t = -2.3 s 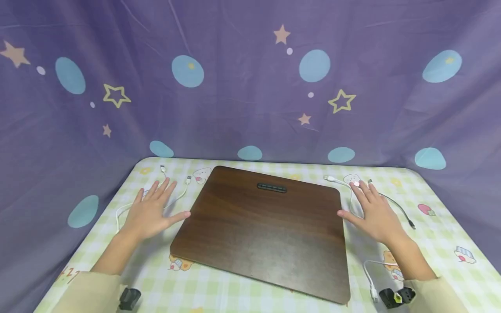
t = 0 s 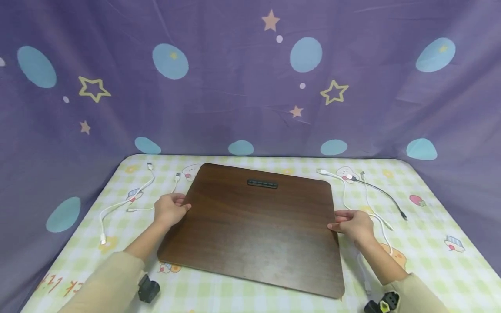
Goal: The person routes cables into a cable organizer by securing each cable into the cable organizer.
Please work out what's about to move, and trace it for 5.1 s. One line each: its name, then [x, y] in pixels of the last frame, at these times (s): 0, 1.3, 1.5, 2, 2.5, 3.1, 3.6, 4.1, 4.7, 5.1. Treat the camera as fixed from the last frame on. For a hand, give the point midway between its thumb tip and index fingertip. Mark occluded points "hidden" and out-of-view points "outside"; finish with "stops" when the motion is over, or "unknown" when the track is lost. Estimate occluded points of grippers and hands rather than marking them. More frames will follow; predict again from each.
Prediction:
short white USB cable: [152, 209] [152, 209] [152, 209] [152, 209] [152, 209] [152, 209] [152, 209] [152, 209] [152, 209] [176, 193]
left hand: [181, 202] [176, 213] [176, 214] [175, 216] [176, 215] [172, 206] [166, 192] [167, 185] stops
right hand: [327, 221] [323, 211] [323, 211] [323, 211] [324, 212] [319, 205] [305, 199] [288, 197] [252, 194] [233, 196]

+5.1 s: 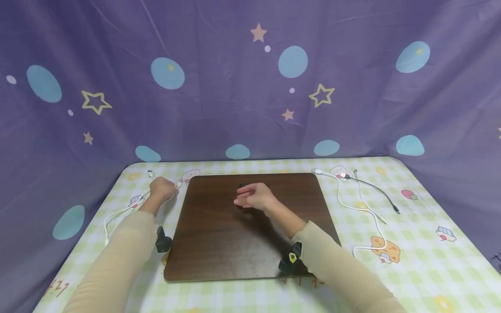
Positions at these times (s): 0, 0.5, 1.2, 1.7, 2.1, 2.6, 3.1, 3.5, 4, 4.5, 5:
short white USB cable: [175, 190] [170, 201] [186, 213] [199, 206] [201, 209] [213, 209] [223, 205] [231, 202] [239, 201] stops
left hand: [169, 189] [172, 191] [189, 192] [200, 187] [202, 179] [208, 179] [218, 178] [226, 176] [231, 176] [236, 176] [237, 175]
right hand: [230, 197] [212, 201] [195, 204] [181, 211] [184, 216] [203, 217] [216, 214] [227, 212] [237, 212] stops

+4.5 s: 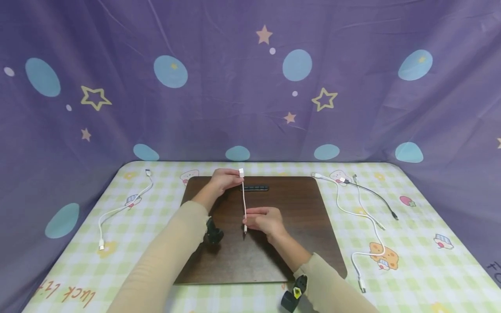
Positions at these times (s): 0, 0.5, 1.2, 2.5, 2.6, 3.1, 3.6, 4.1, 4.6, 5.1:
medium white USB cable: [124, 206] [124, 206] [124, 206] [124, 206] [124, 206] [124, 206] [124, 206] [124, 206] [124, 206] [139, 200]
left hand: [236, 177] [237, 176] [238, 179] [232, 179] [229, 178] [207, 175] [183, 175] [157, 173] [146, 179] [142, 186]
right hand: [239, 215] [239, 217] [238, 219] [238, 218] [236, 217] [225, 215] [212, 214] [204, 214] [198, 212] [187, 212]

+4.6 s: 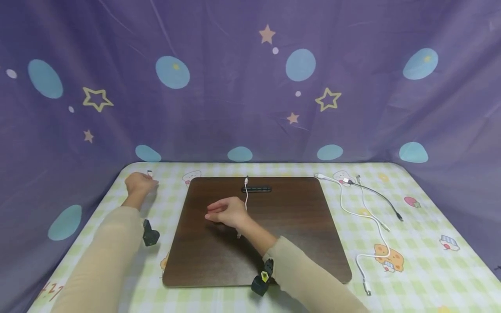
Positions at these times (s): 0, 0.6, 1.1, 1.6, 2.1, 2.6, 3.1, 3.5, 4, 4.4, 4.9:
medium white USB cable: [149, 175] [141, 202] [146, 216] [154, 221] [168, 221] [176, 214] [189, 215] [210, 213] [234, 215] [244, 214] [254, 219]
left hand: [148, 180] [144, 187] [155, 186] [163, 187] [171, 187] [176, 180] [187, 170] [203, 167] [227, 168] [236, 170] [245, 173]
right hand: [201, 213] [190, 213] [185, 211] [176, 215] [169, 216] [169, 210] [183, 204] [201, 206] [225, 210] [236, 217] [247, 230]

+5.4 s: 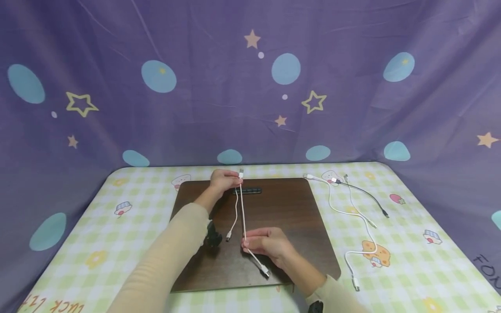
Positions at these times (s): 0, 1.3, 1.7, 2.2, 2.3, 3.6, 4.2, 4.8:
medium white USB cable: [243, 227] [245, 231] [247, 234] [242, 241] stops
left hand: [235, 178] [237, 182] [233, 182] [231, 189] [231, 189] [227, 203] [233, 207] [245, 211]
right hand: [238, 240] [239, 248] [241, 248] [260, 231] [263, 229] [299, 202] [308, 194] [310, 181]

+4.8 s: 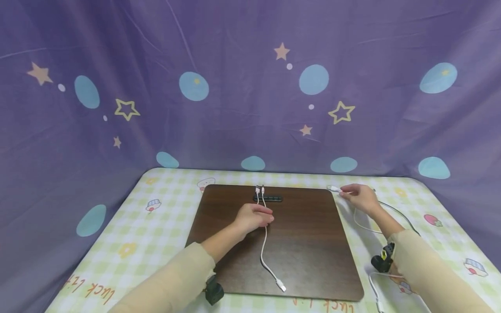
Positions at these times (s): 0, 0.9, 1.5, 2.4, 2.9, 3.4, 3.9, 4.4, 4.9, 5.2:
long white USB cable: [377, 232] [367, 236] [378, 246] [377, 256] [366, 265] [364, 269] [341, 275] [308, 267] [287, 261] [278, 255]
left hand: [267, 216] [276, 219] [291, 219] [310, 224] [315, 226] [311, 224] [299, 216] [279, 219] [264, 226] [258, 226]
right hand: [335, 192] [335, 197] [340, 197] [332, 193] [318, 189] [309, 182] [302, 182] [291, 180] [278, 181] [273, 183]

